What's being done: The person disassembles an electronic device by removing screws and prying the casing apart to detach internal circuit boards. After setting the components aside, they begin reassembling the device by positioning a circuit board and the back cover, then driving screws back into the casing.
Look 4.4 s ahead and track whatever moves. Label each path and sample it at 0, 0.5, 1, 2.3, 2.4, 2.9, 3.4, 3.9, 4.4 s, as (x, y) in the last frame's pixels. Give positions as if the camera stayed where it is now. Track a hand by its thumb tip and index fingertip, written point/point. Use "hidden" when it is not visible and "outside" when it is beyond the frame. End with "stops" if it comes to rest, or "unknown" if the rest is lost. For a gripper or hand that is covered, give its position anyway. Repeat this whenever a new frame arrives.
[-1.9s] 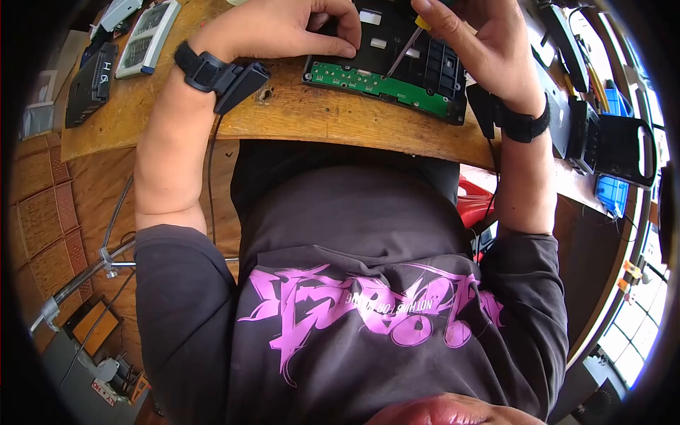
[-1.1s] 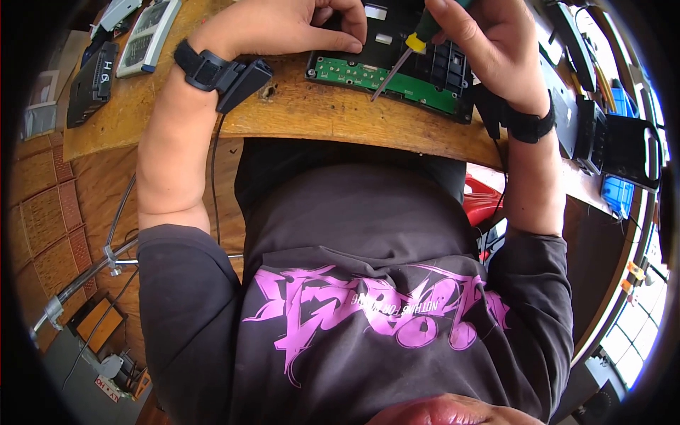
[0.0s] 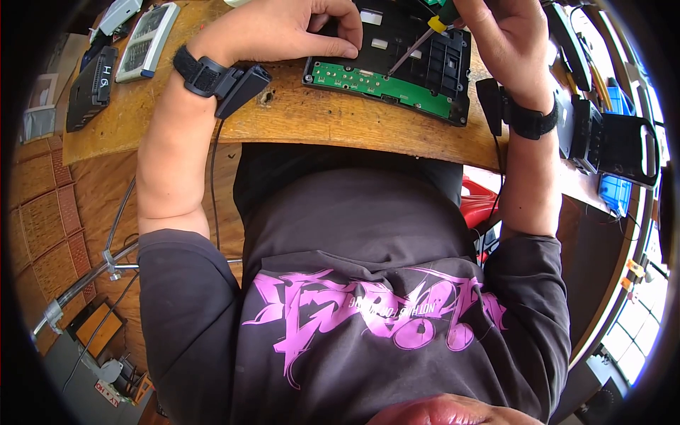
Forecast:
left hand: (352, 54)/(349, 44) (353, 55)/(350, 45) (347, 72)/(349, 58) (350, 79)/(347, 63) stops
right hand: outside (468, 1)/outside outside (467, 0)/outside outside outside outside outside outside

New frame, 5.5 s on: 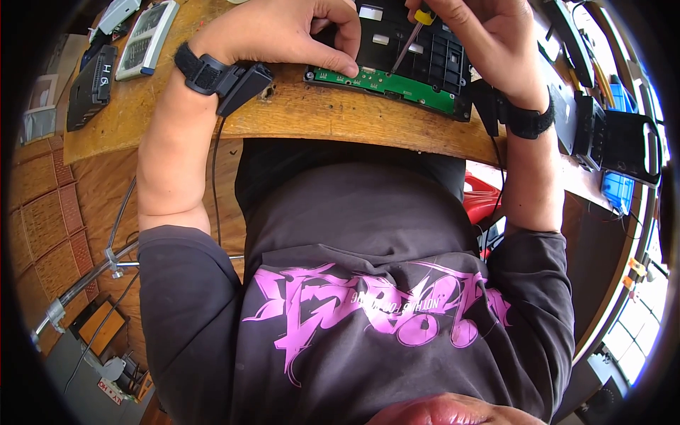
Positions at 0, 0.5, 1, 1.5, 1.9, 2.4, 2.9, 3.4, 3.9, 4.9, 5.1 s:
green and yellow screwdriver: (424, 17) (422, 18) (422, 22) (418, 20) (412, 29) (420, 25) (419, 28) (419, 28) (422, 28) (410, 27) (410, 28)
right hand: outside outside outside outside outside outside outside outside outside (442, 2)/outside (440, 2)/outside

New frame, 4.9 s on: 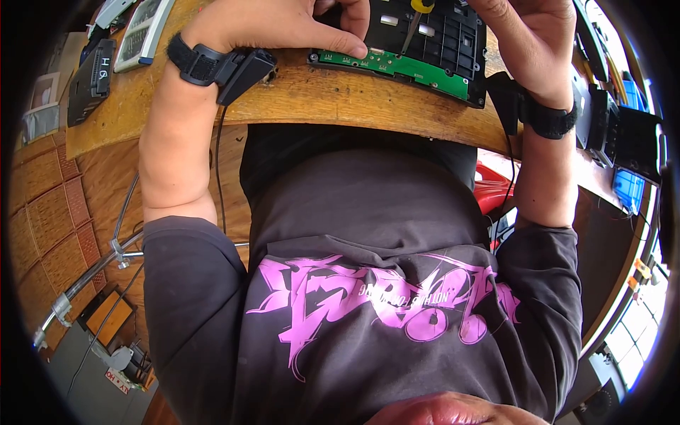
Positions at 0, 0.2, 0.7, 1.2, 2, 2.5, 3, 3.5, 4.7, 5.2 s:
green and yellow screwdriver: (422, 5) (422, 6) (423, 9) (422, 8) (406, 27) (406, 28) (405, 36) (407, 38) (433, 19) (438, 18)

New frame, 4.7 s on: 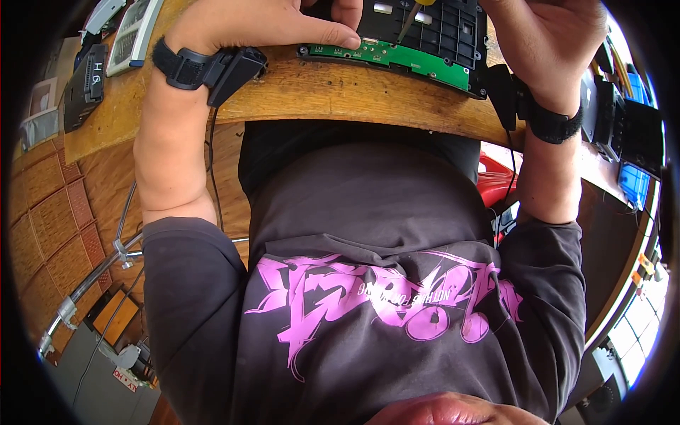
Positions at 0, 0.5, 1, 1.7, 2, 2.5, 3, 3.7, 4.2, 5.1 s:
green and yellow screwdriver: (424, 2) outside (430, 1) outside outside outside outside stops

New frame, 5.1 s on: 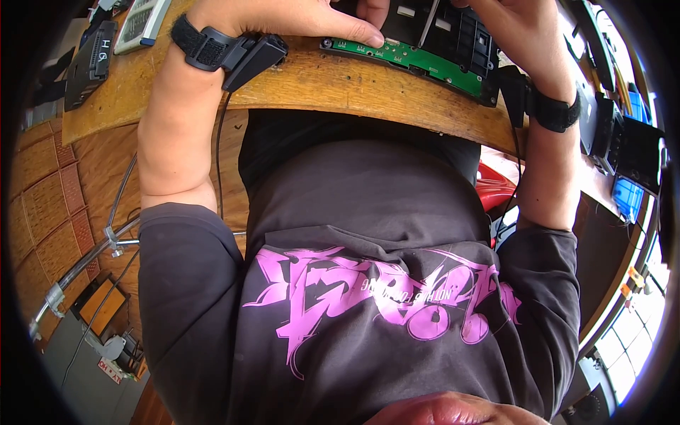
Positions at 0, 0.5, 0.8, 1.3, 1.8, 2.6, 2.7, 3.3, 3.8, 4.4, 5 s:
green and yellow screwdriver: (436, 3) (436, 5) (435, 6) (442, 4) outside (469, 8) (472, 8) (464, 4) outside (454, 5) (460, 9)
left hand: (376, 43)/(363, 25) (375, 42)/(363, 25) (376, 43)/(363, 25) (375, 42)/(362, 24) (373, 42)/(366, 25) (430, 38)/(430, 32) (434, 36)/(431, 32) (426, 39)/(432, 38) (421, 46)/(429, 37) (418, 44)/(432, 40) (407, 51)/(432, 39)

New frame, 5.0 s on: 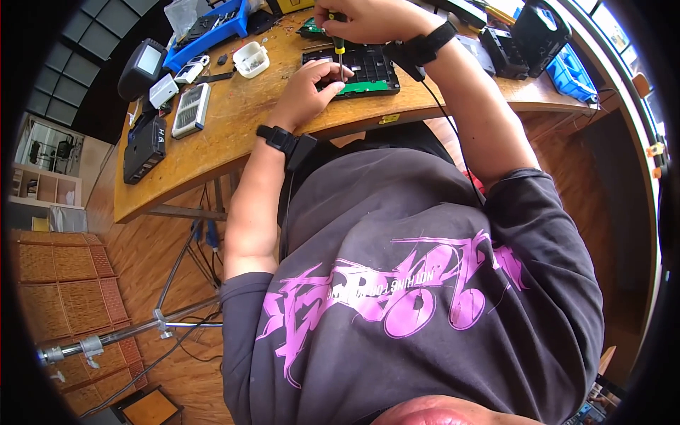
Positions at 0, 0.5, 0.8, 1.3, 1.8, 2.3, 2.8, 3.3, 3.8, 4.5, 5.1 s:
right hand: (321, 25)/(331, 20) (315, 30)/(310, 21) (306, 28)/(312, 24) (304, 33)/(297, 24) (306, 23)/(295, 16) (309, 26)/(300, 13) (307, 27)/(294, 17) (317, 22)/(306, 14) (320, 24)/(310, 14) (316, 37)/(309, 26) (316, 28)/(309, 21)

